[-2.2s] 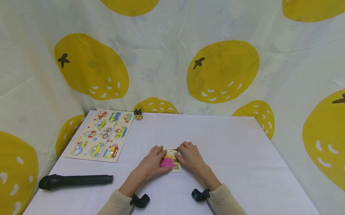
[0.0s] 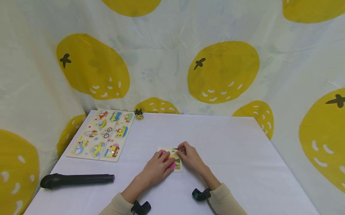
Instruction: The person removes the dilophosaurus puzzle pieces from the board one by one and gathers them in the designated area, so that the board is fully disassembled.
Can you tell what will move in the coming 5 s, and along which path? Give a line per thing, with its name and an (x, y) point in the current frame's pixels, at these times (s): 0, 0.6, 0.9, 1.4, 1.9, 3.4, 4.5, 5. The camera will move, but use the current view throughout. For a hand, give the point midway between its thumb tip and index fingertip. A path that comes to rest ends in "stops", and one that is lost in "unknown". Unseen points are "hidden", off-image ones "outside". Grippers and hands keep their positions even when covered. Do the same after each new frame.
cream puzzle piece with dark and green marks: (176, 152) (180, 147) (185, 141) (196, 134) (201, 130) stops
right hand: (181, 151) (185, 146) (191, 140) (202, 132) (208, 129) (203, 129) (180, 144) (177, 152)

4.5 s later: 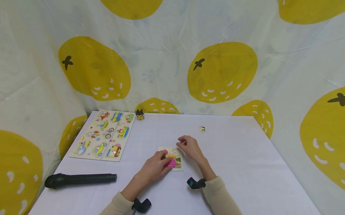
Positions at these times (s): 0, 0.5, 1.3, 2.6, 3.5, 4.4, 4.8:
cream puzzle piece with small pink marks: (171, 151) (171, 151) (171, 151) (170, 150) (181, 141) (193, 131) (193, 131)
right hand: (181, 143) (177, 151) (178, 152) (176, 149) (188, 140) (201, 130) (200, 131)

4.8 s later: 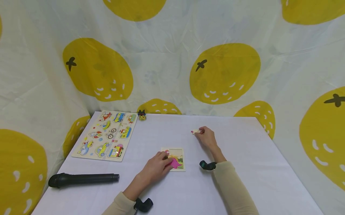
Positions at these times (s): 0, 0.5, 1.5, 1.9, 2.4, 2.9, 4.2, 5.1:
right hand: (202, 132) (202, 132) (202, 130) (203, 130) (198, 135) (187, 141) (171, 155) (168, 153)

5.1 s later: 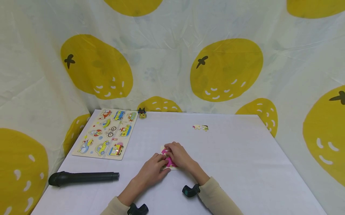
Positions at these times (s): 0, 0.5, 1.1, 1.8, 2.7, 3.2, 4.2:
puzzle piece with pink dinosaur head: (165, 150) (165, 150) (167, 149) (177, 139) (188, 128) stops
right hand: (169, 151) (169, 151) (170, 150) (182, 139) (194, 126) stops

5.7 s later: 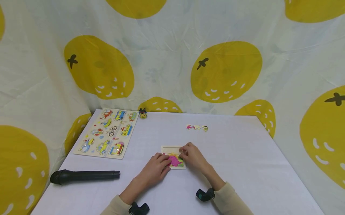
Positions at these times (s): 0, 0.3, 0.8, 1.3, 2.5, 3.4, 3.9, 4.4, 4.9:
green and orange puzzle piece: (180, 158) (180, 158) (180, 158) (180, 157) (180, 155) (190, 145) (200, 138) (204, 136) (205, 135)
right hand: (183, 154) (184, 157) (184, 157) (185, 155) (184, 154) (197, 143) (207, 137) (212, 135) (212, 134)

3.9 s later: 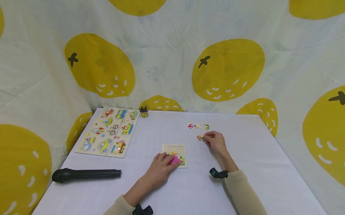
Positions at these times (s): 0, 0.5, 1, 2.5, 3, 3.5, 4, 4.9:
right hand: (208, 136) (214, 134) (214, 133) (203, 133) (190, 141) (180, 150) (178, 156) (179, 155)

